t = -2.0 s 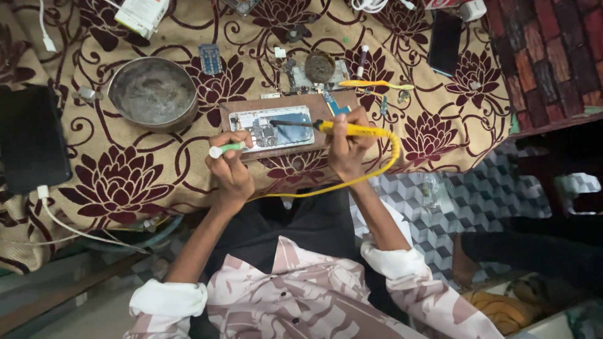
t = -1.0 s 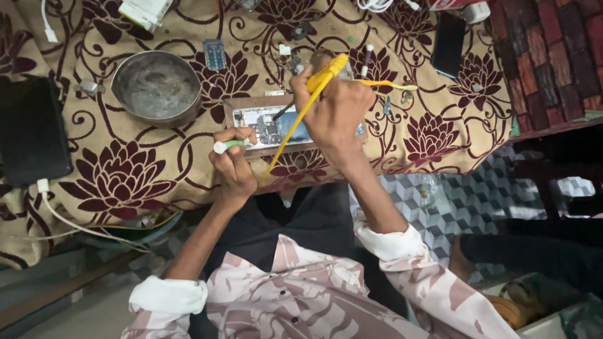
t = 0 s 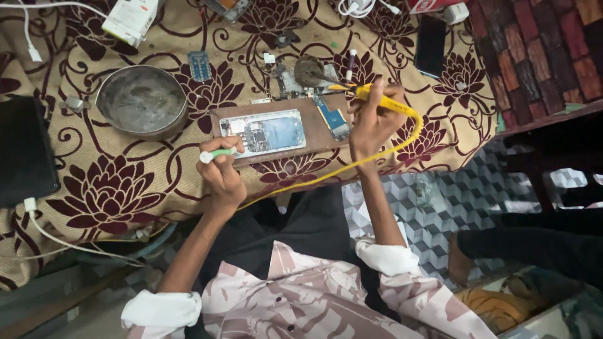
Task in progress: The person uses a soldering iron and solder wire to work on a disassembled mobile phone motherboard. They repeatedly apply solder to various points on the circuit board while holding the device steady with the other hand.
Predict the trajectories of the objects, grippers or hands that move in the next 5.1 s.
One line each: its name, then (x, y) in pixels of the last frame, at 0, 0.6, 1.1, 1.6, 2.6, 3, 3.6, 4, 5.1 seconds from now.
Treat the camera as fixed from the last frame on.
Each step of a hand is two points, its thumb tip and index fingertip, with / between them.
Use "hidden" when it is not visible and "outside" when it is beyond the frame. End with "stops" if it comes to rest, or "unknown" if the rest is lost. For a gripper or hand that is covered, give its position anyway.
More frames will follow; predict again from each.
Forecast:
yellow soldering iron: (363, 92) (352, 81) (352, 71) (346, 76) (357, 80) (356, 85) (379, 84) (350, 121) (327, 131)
small round flux tin: (309, 72) (306, 70) (304, 73) (306, 71) (312, 70) (330, 76) (312, 57) stops
right hand: (380, 85)/(373, 96) (364, 65)/(359, 77) (362, 57)/(357, 70) (357, 62)/(352, 75) (367, 66)/(364, 82) (363, 67)/(366, 85) (393, 87)/(382, 75) (367, 113)/(352, 114) (342, 127)/(337, 126)

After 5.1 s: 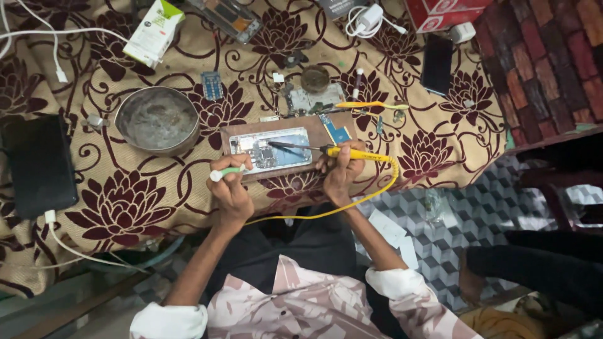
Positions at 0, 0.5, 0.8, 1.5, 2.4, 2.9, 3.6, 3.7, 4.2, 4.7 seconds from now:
left hand: (230, 169)/(238, 161) (231, 172)/(239, 163) (232, 171)/(239, 162) (232, 175)/(241, 164) (244, 172)/(248, 168) (234, 172)/(241, 167) (235, 173)/(241, 169) (235, 173)/(240, 169) (230, 177)/(238, 168) (229, 179)/(237, 168)

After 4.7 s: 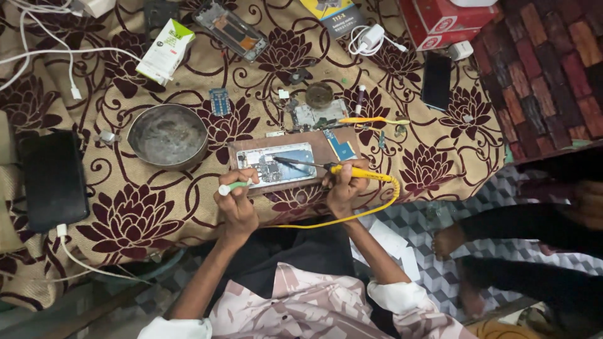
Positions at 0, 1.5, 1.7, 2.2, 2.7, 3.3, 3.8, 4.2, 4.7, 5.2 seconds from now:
yellow soldering iron: (336, 169) (331, 151) (372, 137) (353, 94) (374, 91) (373, 82) (366, 74) (370, 79) (359, 75) (369, 86)
small round flux tin: (319, 95) (319, 95) (319, 95) (319, 89) (329, 93) (325, 106) (329, 101) (330, 102) (327, 98) (333, 105)
right hand: (348, 166)/(344, 166) (339, 143)/(338, 149) (380, 134)/(376, 136) (357, 98)/(358, 88) (371, 85)/(372, 93) (369, 74)/(376, 88) (362, 63)/(365, 72) (366, 70)/(376, 69) (353, 64)/(358, 75) (361, 78)/(367, 82)

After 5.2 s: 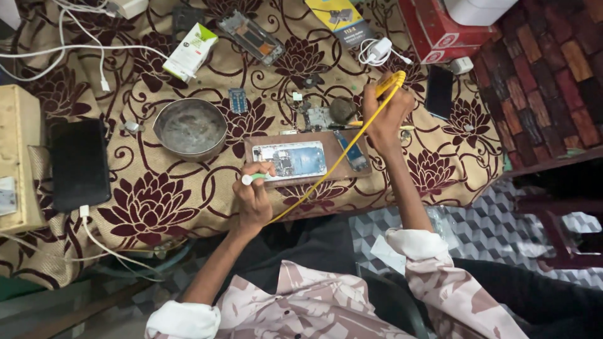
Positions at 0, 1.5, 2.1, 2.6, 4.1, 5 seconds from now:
yellow soldering iron: (377, 91) (386, 112) (360, 154) (348, 171) (347, 171) (332, 138)
right hand: (371, 84)/(375, 87) (398, 100)/(390, 110) (377, 149)/(363, 150) (364, 166)/(357, 167) (359, 163)/(355, 167) (326, 128)/(333, 140)

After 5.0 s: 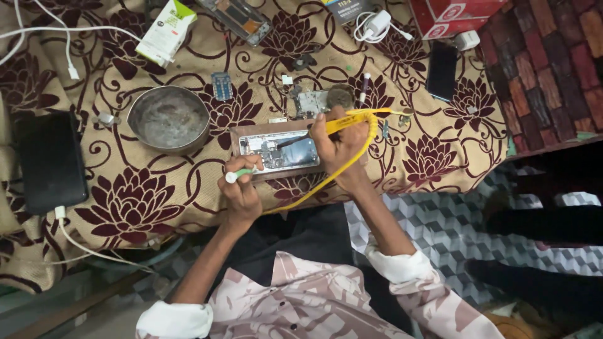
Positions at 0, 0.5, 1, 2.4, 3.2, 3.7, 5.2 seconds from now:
yellow soldering iron: (324, 128) (331, 145) (349, 154) (339, 160) (315, 128) (324, 136) (344, 160)
right hand: (317, 117)/(325, 130) (335, 130)/(335, 145) (363, 150)/(356, 151) (352, 153)/(349, 158) (302, 118)/(319, 133) (316, 118)/(327, 138) (360, 156)/(351, 155)

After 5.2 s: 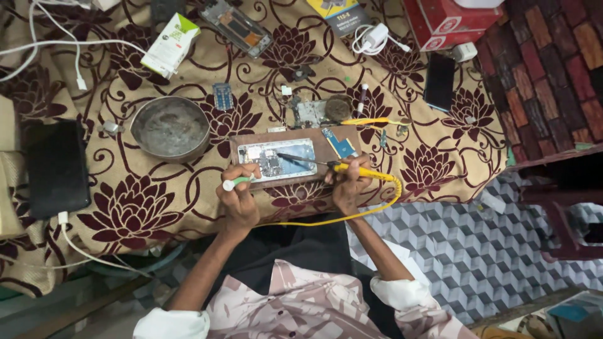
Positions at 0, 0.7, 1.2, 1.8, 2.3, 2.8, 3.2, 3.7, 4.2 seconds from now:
yellow soldering iron: (341, 168) (338, 167) (334, 168) (331, 160) (384, 132) (369, 111) (378, 104) (366, 100) (390, 121)
right hand: (357, 164)/(348, 163) (351, 160)/(348, 165) (345, 158)/(344, 167) (341, 149)/(342, 163) (397, 122)/(393, 133) (380, 97)/(376, 109) (382, 90)/(380, 103) (373, 86)/(370, 100) (407, 116)/(393, 116)

